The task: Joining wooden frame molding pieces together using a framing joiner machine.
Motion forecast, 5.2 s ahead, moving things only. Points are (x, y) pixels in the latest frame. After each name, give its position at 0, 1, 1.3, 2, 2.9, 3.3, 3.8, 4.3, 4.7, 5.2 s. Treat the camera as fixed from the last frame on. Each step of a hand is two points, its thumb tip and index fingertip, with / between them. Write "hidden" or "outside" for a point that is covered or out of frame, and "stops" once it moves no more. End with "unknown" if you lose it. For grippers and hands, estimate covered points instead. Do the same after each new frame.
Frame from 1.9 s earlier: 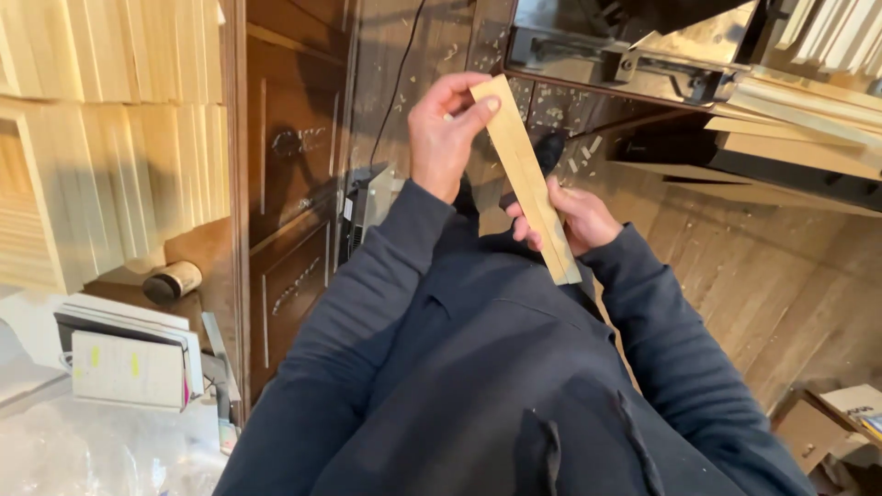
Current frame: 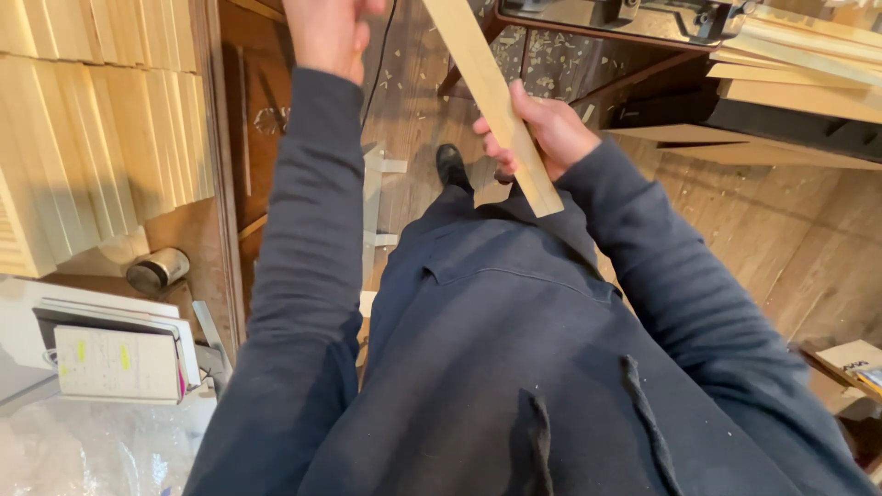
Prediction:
short wooden molding strip: (485, 90) (504, 91) (521, 82) (732, 155) (725, 121) (696, 128) (696, 128) hidden hidden hidden
short wooden molding strip: hidden (479, 89) (487, 79) (606, 125) (709, 122) (713, 117) (720, 146) (669, 155) (643, 141) (644, 120)
long wooden molding strip: outside outside outside outside outside outside outside (816, 136) (793, 127) (828, 127)
small wooden block: hidden (566, 125) (560, 133) (712, 169) (720, 143) outside (881, 132) (788, 148) (763, 130) hidden
right hand: (516, 80)/(481, 131) (536, 120)/(523, 122) (538, 131)/(533, 121) (708, 152)/(695, 152) (722, 129)/(718, 130) outside (865, 111)/(861, 86) (767, 143)/(743, 122) (740, 126)/(725, 122) (717, 115)/(723, 128)

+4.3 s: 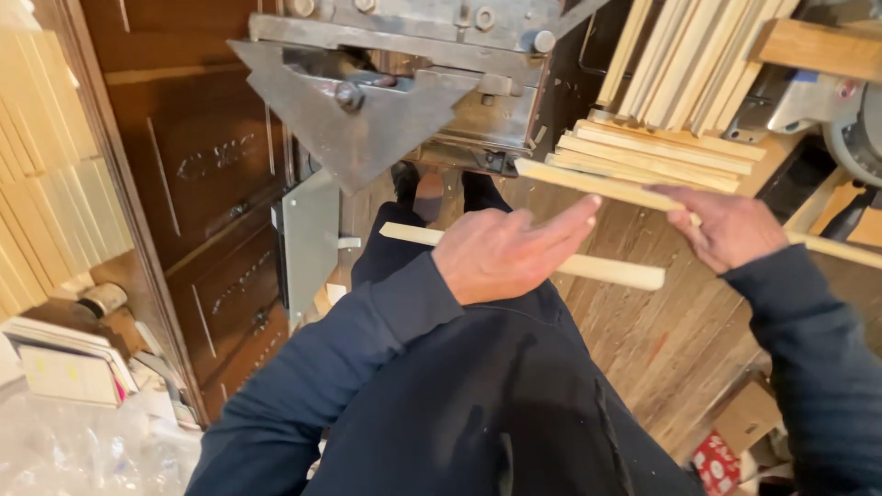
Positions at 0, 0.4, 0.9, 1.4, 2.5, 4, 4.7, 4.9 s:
short wooden molding strip: (521, 255) (522, 223) (523, 202) (517, 186) (446, 231) (501, 179) stops
long wooden molding strip: (710, 215) (692, 203) (736, 201) (758, 174) (799, 184) (777, 180) (778, 181) (787, 185)
small wooden block: (695, 219) (668, 199) hidden hidden hidden hidden hidden hidden
left hand: (542, 239)/(577, 217) (527, 207)/(550, 172) (526, 187)/(533, 157) (525, 173)/(530, 137) (542, 152)/(546, 136) (519, 156)/(515, 153) stops
right hand: (670, 214)/(654, 186) (642, 196)/(637, 184) (627, 178)/(644, 185) (640, 152)/(675, 167) (587, 140)/(585, 150) (563, 137)/(581, 142) (557, 138)/(574, 140) (556, 139)/(572, 141)

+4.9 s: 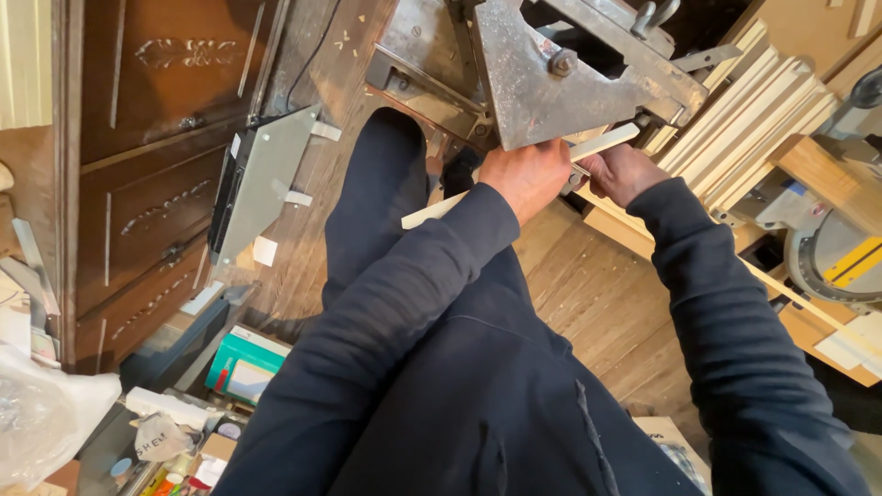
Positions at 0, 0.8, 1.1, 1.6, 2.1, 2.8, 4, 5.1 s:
short wooden molding strip: (524, 175) (533, 157) (509, 234) (497, 258) (434, 245) outside outside outside
long wooden molding strip: (747, 265) (755, 273) (734, 284) (759, 374) (653, 342) (556, 189) (502, 96) (518, 92)
left hand: (552, 159)/(548, 151) (555, 142)/(550, 133) (545, 228)/(547, 223) (523, 244)/(563, 223) (474, 232)/(498, 212) outside outside outside
right hand: (582, 156)/(587, 163) (584, 137)/(576, 145) (620, 162)/(615, 203) (613, 241)/(612, 280) (526, 233)/(530, 270) (583, 209)/(592, 231) (651, 214)/(665, 203) (563, 123)/(582, 93)

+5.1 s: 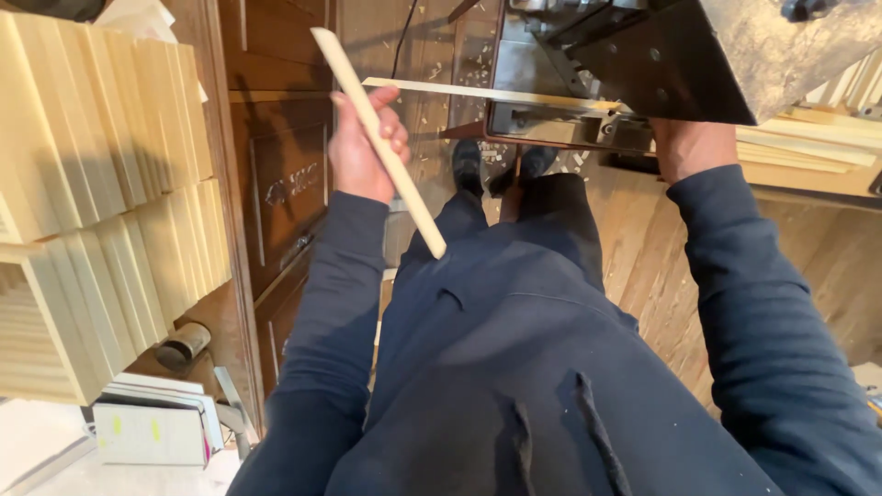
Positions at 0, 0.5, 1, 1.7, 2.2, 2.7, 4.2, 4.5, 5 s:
short wooden molding strip: (379, 142) (433, 146) (414, 116) (461, 61) (487, 81) (485, 83) (448, 91) (453, 95) (458, 89)
long wooden molding strip: (599, 105) (602, 101) (608, 99) (609, 102) (625, 98) (624, 98) (600, 112) (606, 119) (607, 118)
small wooden block: hidden (424, 192) hidden hidden hidden hidden (377, 117) (385, 115) (388, 109)
left hand: (335, 96)/(394, 100) (417, 143)/(444, 144) (421, 117)/(416, 108) (403, 88)/(407, 74) (456, 80)/(455, 83) (447, 87)/(448, 80) (365, 93)/(356, 79) (372, 95)/(367, 82) (378, 86)/(375, 77)
right hand: (648, 108)/(655, 75) (652, 98)/(660, 71) (655, 93)/(665, 62) (656, 98)/(664, 67) (658, 97)/(663, 71) (656, 97)/(660, 71) (520, 117)/(517, 96) (520, 118)/(517, 99) (532, 119)/(523, 95)

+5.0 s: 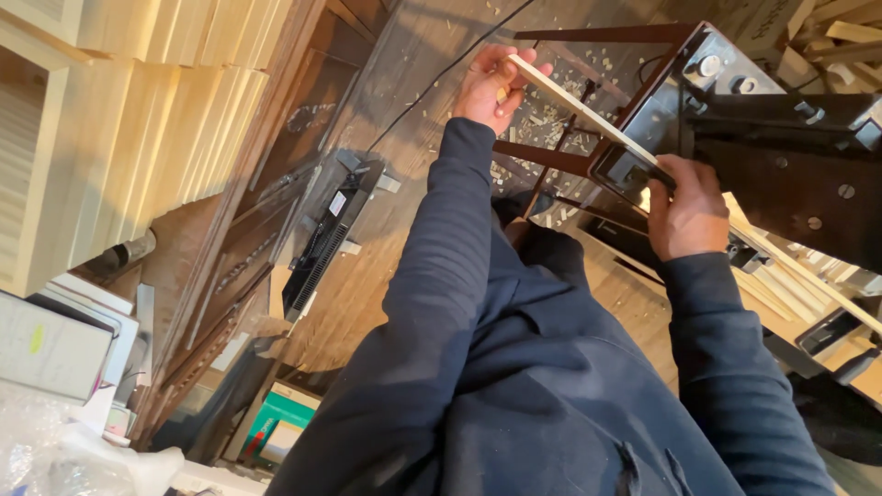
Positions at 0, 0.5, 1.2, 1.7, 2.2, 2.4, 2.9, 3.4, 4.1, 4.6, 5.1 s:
short wooden molding strip: (595, 118) (595, 122) (603, 122) (611, 118) (607, 117) (614, 121) (629, 123) (632, 129) (637, 120) (616, 118) (617, 120)
long wooden molding strip: (724, 219) (725, 221) (743, 221) (748, 222) (742, 223) (743, 223) (739, 211) (731, 208) (739, 200) (705, 189) (702, 188)
small wooden block: (502, 94) (502, 98) (503, 94) (506, 88) (496, 86) (495, 128) (492, 215) (689, 148) (668, 153) (670, 164) (671, 167)
left hand: (507, 67)/(507, 55) (508, 66)/(511, 55) (507, 65)/(511, 54) (502, 56)/(504, 46) (499, 54)/(505, 38) (464, 57)/(478, 42) (491, 223)/(503, 212) (683, 143)/(686, 133) (659, 134)/(663, 134) (661, 150)/(659, 145) (659, 152)/(662, 147)
right hand: (654, 184)/(660, 160) (652, 190)/(668, 164) (656, 194)/(677, 164) (660, 195)/(686, 163) (659, 196)/(687, 166) (656, 194)/(684, 164) (663, 195)/(690, 165) (670, 196)/(695, 172) (683, 195)/(700, 170) (655, 238)/(667, 218) (626, 266)/(625, 257)

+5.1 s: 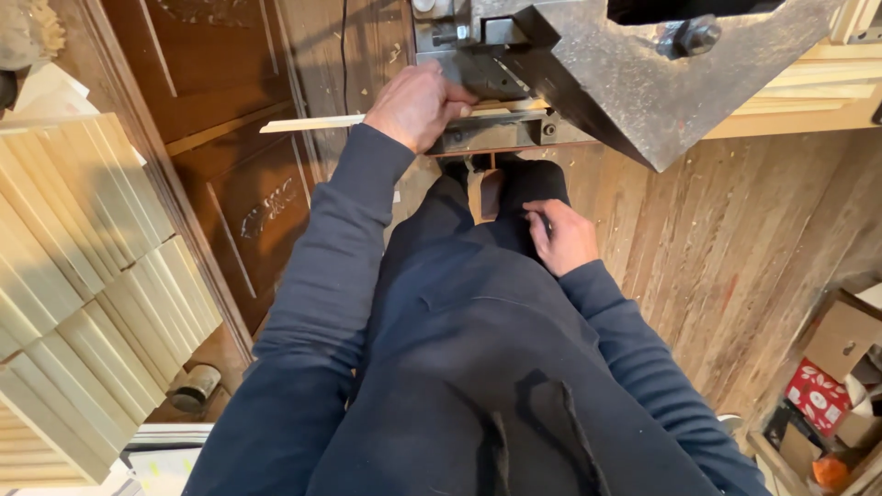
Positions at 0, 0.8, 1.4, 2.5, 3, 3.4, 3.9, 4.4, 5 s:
short wooden molding strip: (400, 117) (401, 123) (400, 131) (399, 130) (397, 132) (394, 134) (397, 130) (405, 129) (415, 125)
long wooden molding strip: (537, 105) (536, 114) (534, 118) (531, 119) (519, 123) (510, 126) (530, 120) stops
small wooden block: (489, 110) (489, 115) (487, 123) (487, 124) (492, 125) (487, 126) (487, 123) (492, 122) (511, 117)
left hand: (464, 109)/(468, 99) (464, 119)/(470, 105) (466, 124)/(469, 109) (464, 121)/(461, 112) (465, 125)/(467, 118) (464, 127)/(459, 120) (465, 123)/(466, 115) (467, 123)/(472, 111) (488, 115)/(490, 109)
right hand: (534, 216)/(529, 207) (659, 157)/(639, 160) (701, 98)/(685, 84) (695, 105)/(683, 90) (506, 171)/(534, 122) (495, 156)/(505, 116) (590, 174)/(588, 181) (695, 96)/(681, 86) (691, 95)/(682, 84)

